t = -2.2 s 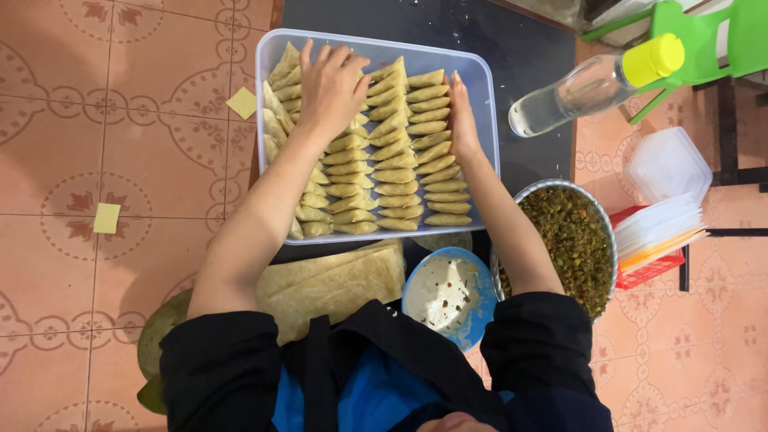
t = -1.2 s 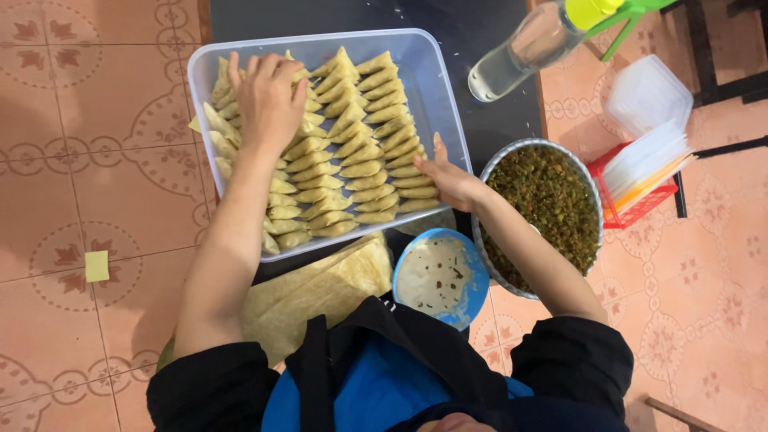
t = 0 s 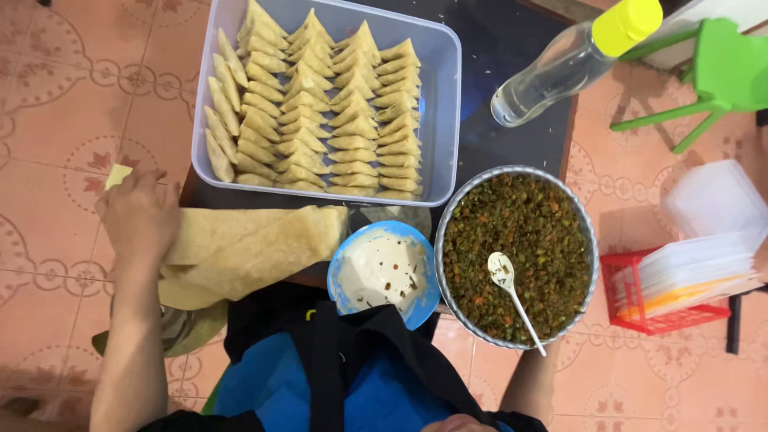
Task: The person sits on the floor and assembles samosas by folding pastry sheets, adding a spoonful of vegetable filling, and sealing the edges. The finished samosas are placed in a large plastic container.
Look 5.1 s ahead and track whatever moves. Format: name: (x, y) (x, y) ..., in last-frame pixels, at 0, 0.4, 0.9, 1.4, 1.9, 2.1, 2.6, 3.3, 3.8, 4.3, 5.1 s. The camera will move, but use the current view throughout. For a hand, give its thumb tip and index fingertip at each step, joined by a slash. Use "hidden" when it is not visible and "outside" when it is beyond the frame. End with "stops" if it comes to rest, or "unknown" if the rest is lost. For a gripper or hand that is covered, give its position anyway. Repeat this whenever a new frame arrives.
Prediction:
bunch of long pastry sheets: (246, 250) (276, 296) (287, 296) (225, 260) (207, 228) (210, 230) (205, 232) (250, 219) (266, 232) (270, 229) (254, 238)
left hand: (171, 183)/(162, 176) (305, 279)/(277, 248) (294, 314)/(311, 291) (234, 272)/(231, 268) (204, 227)/(149, 206) (147, 211)/(126, 198) (156, 220)/(136, 203) (235, 200)/(197, 168) (214, 223)/(179, 201) (212, 214)/(191, 205) (320, 276)/(317, 258)
right hand: (553, 257)/(558, 257) (576, 259)/(583, 261) (595, 246)/(603, 249) (630, 291)/(639, 296) (709, 423)/outside (686, 413)/outside (664, 396)/(709, 429) (584, 358)/(627, 387) (513, 324)/(552, 335) (355, 289)/(359, 268) (341, 278)/(384, 225)

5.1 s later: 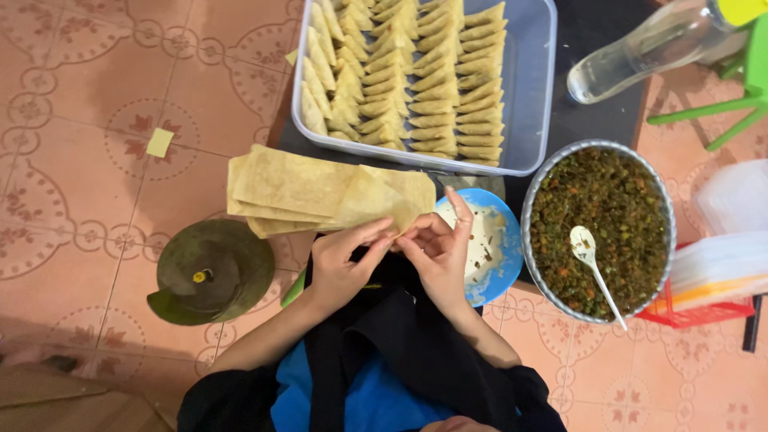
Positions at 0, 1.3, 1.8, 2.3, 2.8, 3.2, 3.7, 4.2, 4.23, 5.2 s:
thin pastry samosa wrapper: (372, 200) (376, 213) (365, 208) (535, 234) (464, 322) (485, 266) (477, 256) (474, 263) (474, 264) (469, 254)
left hand: (386, 238)/(385, 219) (410, 270)/(380, 200) (247, 193)/(233, 149) (373, 221)/(363, 173) (514, 298)/(537, 312) (501, 258)/(492, 242) (466, 251)/(483, 236) (456, 251)/(470, 237) (454, 251)/(469, 236) (451, 240)/(464, 182)
right hand: (402, 242)/(449, 189) (411, 246)/(431, 220) (430, 236)/(447, 222) (648, 288)/(670, 276) (537, 333)/(563, 336) (558, 284)/(601, 238) (527, 243)/(567, 219) (544, 238)/(580, 214) (542, 237)/(580, 213) (478, 254)/(519, 217)

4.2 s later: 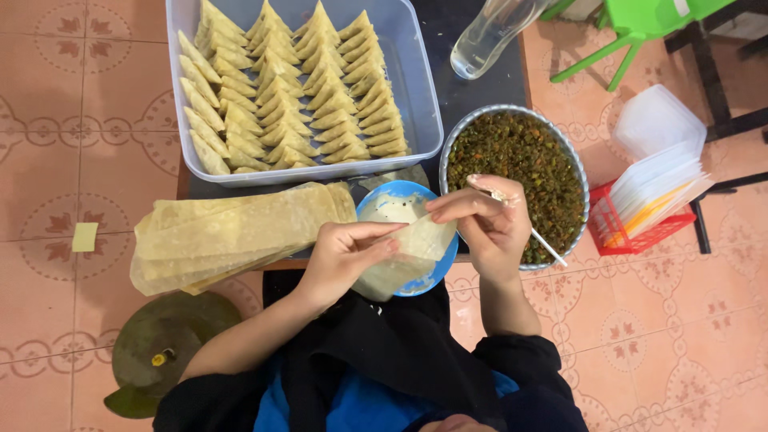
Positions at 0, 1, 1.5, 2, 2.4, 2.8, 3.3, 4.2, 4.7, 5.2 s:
white plastic spoon: (535, 235) (535, 235) (535, 235) (535, 235) (535, 235) (525, 227) (533, 200) (557, 218) (582, 215) (566, 205)
thin pastry samosa wrapper: (410, 250) (406, 243) (391, 233) (398, 246) (421, 285) (387, 219) (388, 212) (474, 232) (484, 224) (485, 230)
left hand: (392, 244)/(402, 226) (378, 234)/(375, 177) (360, 212)/(391, 200) (385, 221)/(404, 212) (389, 291)/(417, 258) (366, 238)/(375, 197) (367, 222)/(373, 190) (465, 233)/(471, 209) (464, 212)/(475, 197) (466, 227)/(476, 207)
right hand: (461, 205)/(479, 171) (420, 241)/(444, 195) (438, 253)/(444, 197) (419, 239)/(445, 209) (508, 247)/(533, 213) (525, 249)/(521, 236) (523, 222)/(527, 213) (541, 252)/(560, 242) (568, 259)/(580, 254) (539, 247)/(572, 225)

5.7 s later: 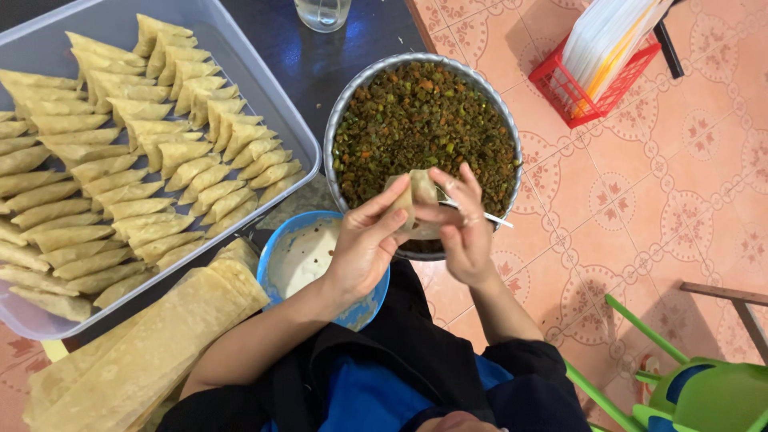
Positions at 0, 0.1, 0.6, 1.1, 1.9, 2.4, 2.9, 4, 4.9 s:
thin pastry samosa wrapper: (414, 202) (408, 198) (406, 242) (416, 222) (385, 207) (327, 248) (311, 259) (286, 255) (336, 293)
left hand: (400, 210)/(405, 176) (392, 204)/(389, 163) (400, 207)/(398, 170) (415, 207)/(409, 157) (377, 239)/(388, 206) (316, 269)/(331, 237) (291, 248)/(303, 279) (287, 260)/(287, 230) (346, 308)/(350, 259)
right hand: (447, 229)/(448, 187) (486, 204)/(481, 176) (418, 264)/(509, 217) (414, 232)/(443, 188) (398, 235)/(430, 172) (363, 267)/(396, 183) (342, 254)/(349, 202) (374, 258)/(343, 253) (378, 274)/(370, 226)

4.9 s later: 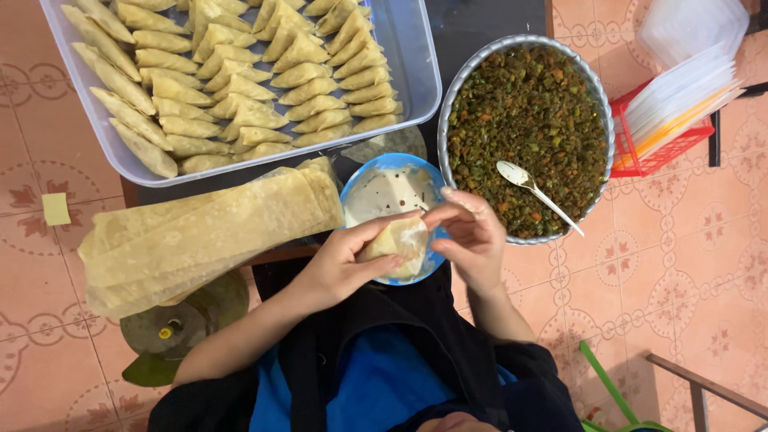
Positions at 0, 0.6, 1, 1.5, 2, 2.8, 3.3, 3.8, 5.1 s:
bunch of long pastry sheets: (214, 236) (214, 236) (214, 236) (214, 236) (214, 236) (214, 236) (211, 220) (209, 229) (209, 229)
thin pastry samosa wrapper: (396, 244) (396, 219) (370, 206) (240, 139) (261, 137) (215, 152) stops
thin pastry samosa wrapper: hidden hidden hidden hidden hidden hidden hidden (292, 212) (416, 212)
left hand: (397, 262)/(412, 218) (389, 209)/(375, 151) (374, 218)/(372, 196) (242, 133)/(244, 128) (245, 134)/(259, 128) (155, 152)/(153, 136) (143, 245)/(104, 249) (325, 245)/(328, 227) (376, 238)/(375, 179)
right hand: (436, 241)/(450, 191) (411, 202)/(436, 158) (398, 198)/(413, 154) (438, 171)/(451, 146) (432, 173)/(441, 154) (371, 207)/(376, 170) (335, 237)/(313, 184) (347, 224)/(367, 155) (391, 236)/(391, 150)

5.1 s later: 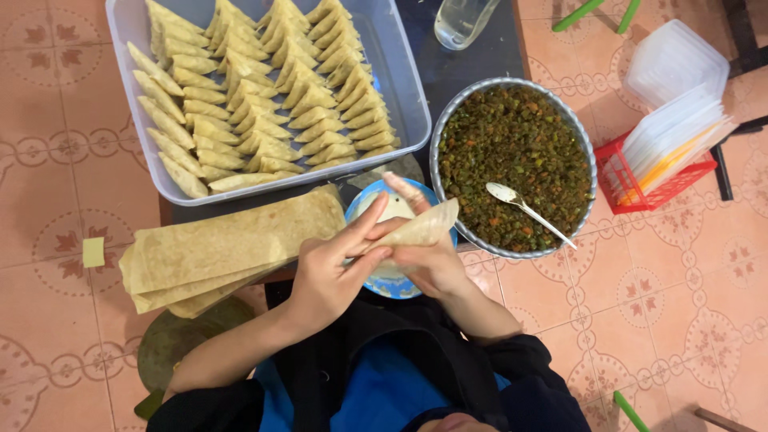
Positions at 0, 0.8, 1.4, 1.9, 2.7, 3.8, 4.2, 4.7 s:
thin pastry samosa wrapper: (416, 230) (393, 230) (387, 224) (402, 245) (452, 277) (375, 222) (414, 216) (474, 221)
left hand: (380, 253)/(377, 200) (362, 220)/(391, 199) (358, 204)/(379, 187) (372, 220)/(391, 205) (421, 295)/(439, 247) (363, 248)/(358, 196) (398, 228)/(404, 191) (469, 217)/(475, 186)
right hand: (394, 255)/(393, 180) (409, 224)/(442, 175) (447, 266)/(481, 241) (425, 249)/(441, 200) (458, 251)/(470, 207) (525, 211)/(527, 187) (535, 227)/(549, 208) (556, 233)/(577, 222)

